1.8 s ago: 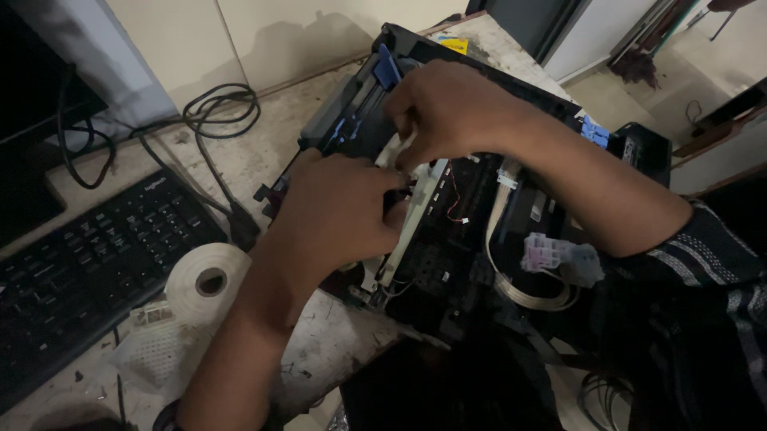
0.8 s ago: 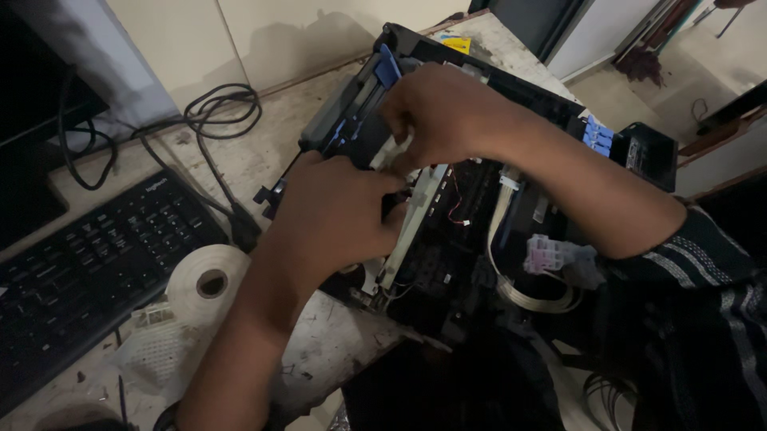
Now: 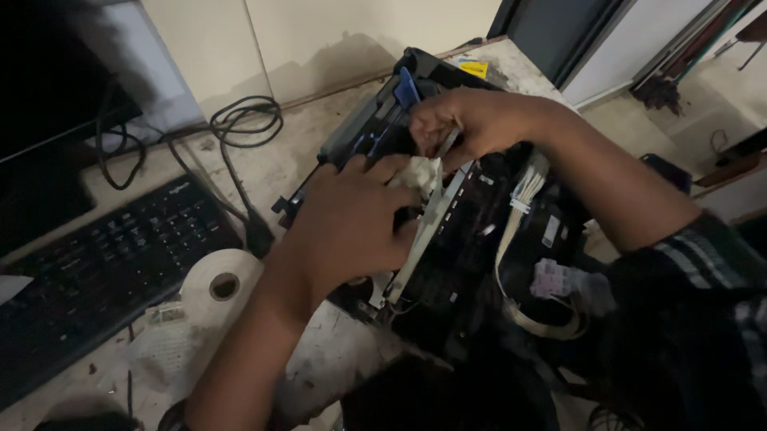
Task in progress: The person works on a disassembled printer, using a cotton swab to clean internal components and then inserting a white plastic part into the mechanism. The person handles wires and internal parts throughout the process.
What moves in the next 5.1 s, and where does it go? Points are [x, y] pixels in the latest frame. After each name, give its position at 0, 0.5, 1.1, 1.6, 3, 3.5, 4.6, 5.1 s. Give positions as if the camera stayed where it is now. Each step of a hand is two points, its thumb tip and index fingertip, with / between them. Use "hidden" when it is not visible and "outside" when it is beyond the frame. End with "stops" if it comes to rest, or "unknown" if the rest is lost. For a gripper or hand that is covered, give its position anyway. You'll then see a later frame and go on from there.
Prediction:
white plastic mechanism part: [419, 176] [423, 173] [425, 175] [424, 168] [430, 182] stops
thin red wire with white connector: [451, 216] [439, 211] [433, 210] [436, 200] [436, 205] [438, 205] [436, 196] [432, 143]
left hand: [409, 230]/[411, 206] [415, 234]/[414, 199] [412, 235]/[417, 203] [415, 230]/[401, 211] [412, 231]/[409, 176] [413, 231]/[413, 174] [407, 234]/[418, 188] [405, 234]/[412, 180]
right hand: [443, 173]/[420, 150] [444, 162]/[425, 160] [437, 167]/[419, 157] [442, 163]/[420, 155] [436, 170]/[422, 163] [438, 169]/[425, 167] [438, 204]/[430, 191] [432, 142]/[428, 138]

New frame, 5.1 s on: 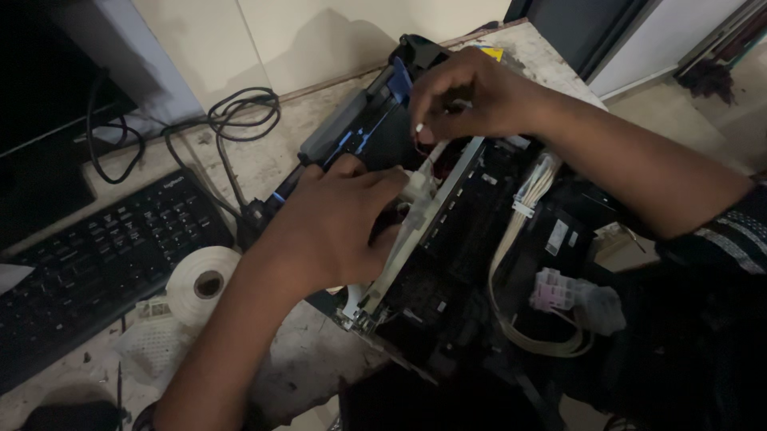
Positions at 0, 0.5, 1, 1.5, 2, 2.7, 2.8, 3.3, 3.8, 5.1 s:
white plastic mechanism part: [418, 188] [418, 187] [419, 188] [410, 192] [413, 194] [416, 194] [417, 194] [408, 186] [398, 191] [410, 195]
thin red wire with white connector: [419, 141] [407, 172] [408, 181] [410, 189] [412, 196] [415, 195] [416, 195] hidden hidden [407, 195]
left hand: [389, 238]/[401, 180] [391, 238]/[402, 192] [386, 241]/[405, 177] [390, 238]/[398, 185] [389, 241]/[413, 188] [407, 238]/[422, 186] [407, 231]/[424, 185] [392, 197]/[411, 179] [403, 202]/[429, 185] [403, 211]/[436, 190]
right hand: [423, 139]/[419, 134] [408, 161]/[394, 159] [427, 172]/[397, 170] [432, 185]/[398, 173] [430, 189]/[395, 173] [422, 173]/[395, 170] [421, 173]/[396, 169] [429, 173]/[396, 156] [432, 159]/[408, 153] [431, 173]/[418, 166]

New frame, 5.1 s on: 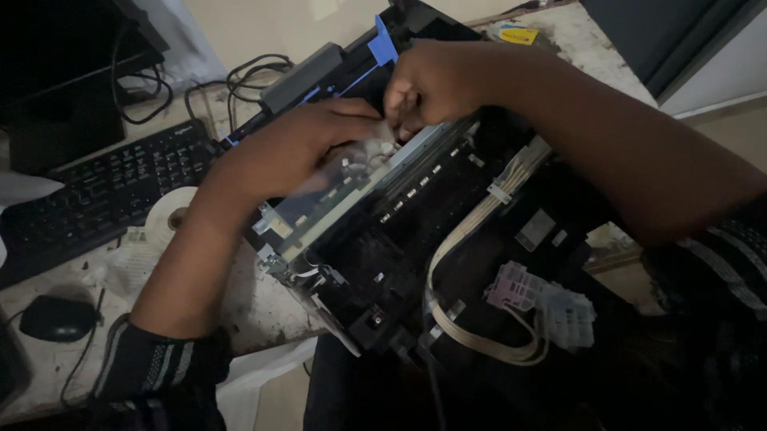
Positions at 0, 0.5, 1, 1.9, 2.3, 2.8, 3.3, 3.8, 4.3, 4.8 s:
left hand: [354, 161]/[388, 142] [365, 159]/[383, 141] [359, 162]/[384, 144] [360, 155]/[401, 132] [357, 160]/[389, 140] [364, 162]/[391, 151] [359, 162]/[392, 152] [368, 172]/[375, 160] [352, 177]/[385, 144] [360, 168]/[391, 150]
right hand: [407, 134]/[398, 127] [396, 124]/[387, 114] [405, 136]/[395, 128] [407, 141]/[397, 129] stops

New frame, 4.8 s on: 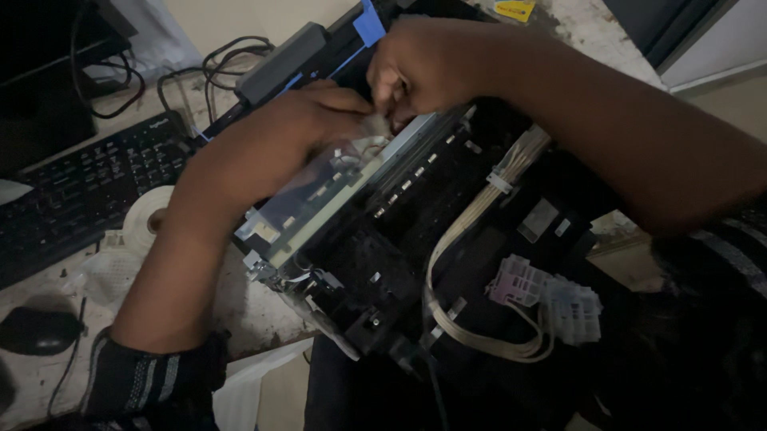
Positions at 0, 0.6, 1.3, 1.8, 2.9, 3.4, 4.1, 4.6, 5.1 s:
left hand: [346, 153]/[380, 133] [342, 157]/[380, 128] [344, 150]/[377, 130] [330, 153]/[377, 120] [330, 168]/[373, 121] [332, 167]/[376, 129] [345, 157]/[378, 132] [351, 167]/[371, 141] [351, 158]/[373, 140]

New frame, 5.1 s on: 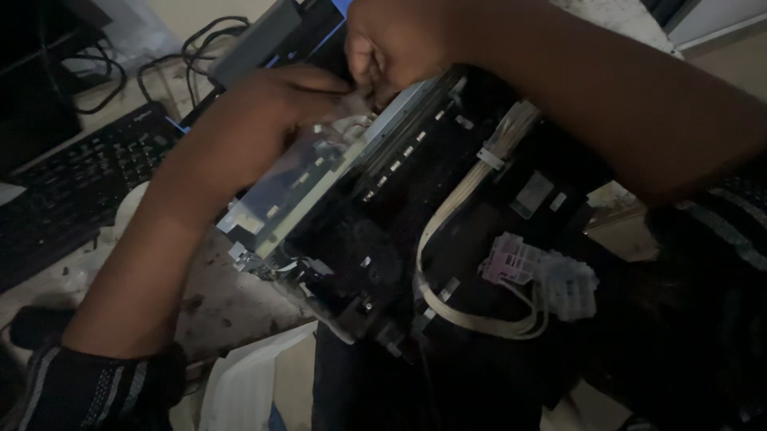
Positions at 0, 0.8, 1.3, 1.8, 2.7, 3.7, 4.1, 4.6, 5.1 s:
thin red wire with white connector: [356, 126] [355, 123] [355, 123] hidden hidden [336, 121] [348, 125] hidden hidden
left hand: [333, 137]/[355, 116] [319, 141]/[364, 108] [308, 133]/[368, 100] [321, 140]/[367, 92] [317, 142]/[361, 112] [334, 144]/[357, 110] [351, 153]/[376, 119] [348, 148]/[374, 104] [348, 143]/[376, 102]
right hand: [380, 108]/[377, 91] [383, 94]/[362, 79] [381, 99]/[378, 82] [382, 96]/[366, 82] [387, 87]/[378, 66] [375, 93]/[372, 80] [377, 92]/[374, 82] [396, 88]/[393, 79] [411, 84]/[401, 72]

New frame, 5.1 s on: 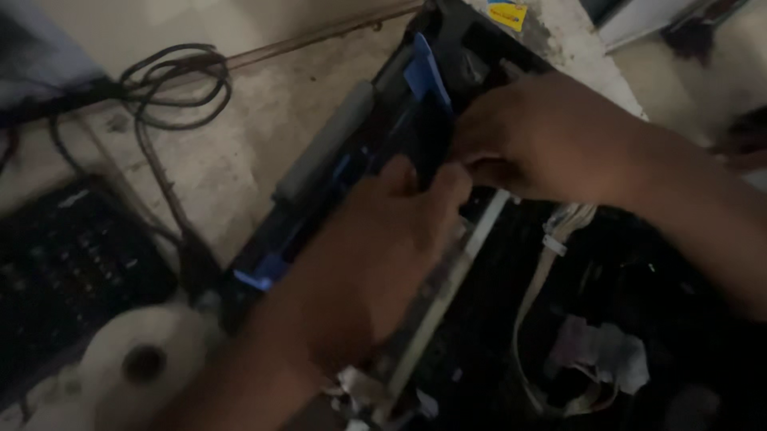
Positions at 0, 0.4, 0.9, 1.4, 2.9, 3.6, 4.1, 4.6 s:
left hand: [426, 253]/[446, 200] [448, 262]/[458, 212] [463, 257]/[467, 205] [452, 282]/[481, 187] [454, 247]/[477, 230] [412, 246]/[472, 223] [413, 262]/[462, 223] [436, 249]/[462, 195]
right hand: [472, 173]/[456, 158] [466, 190]/[457, 172] [471, 192]/[464, 176] [479, 184]/[461, 173] [475, 191]/[467, 183] [481, 183]/[465, 179] [483, 173]/[464, 174] [501, 170]/[489, 164]

